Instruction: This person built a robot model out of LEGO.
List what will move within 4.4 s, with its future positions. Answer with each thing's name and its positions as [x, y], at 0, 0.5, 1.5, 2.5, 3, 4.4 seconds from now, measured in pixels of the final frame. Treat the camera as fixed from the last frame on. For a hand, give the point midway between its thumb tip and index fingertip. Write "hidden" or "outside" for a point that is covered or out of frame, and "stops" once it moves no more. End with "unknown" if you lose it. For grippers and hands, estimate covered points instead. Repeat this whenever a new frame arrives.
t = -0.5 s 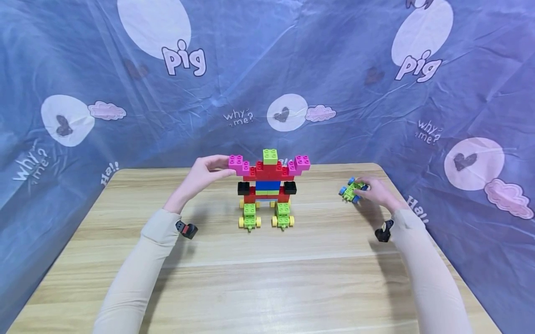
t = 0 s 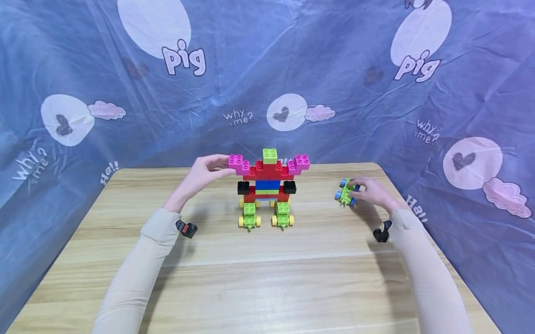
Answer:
green LEGO car base with blue wheels: [348, 192] [346, 193] [343, 194] [341, 179] [337, 151] [276, 142]
right hand: [355, 190] [356, 185] [349, 194] [345, 178] [343, 151] [279, 143]

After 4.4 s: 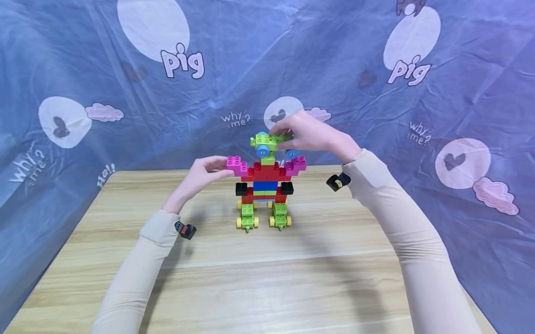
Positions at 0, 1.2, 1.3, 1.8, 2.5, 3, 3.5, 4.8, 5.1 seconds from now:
green LEGO car base with blue wheels: [274, 143] [269, 152] stops
right hand: [277, 145] [270, 153] stops

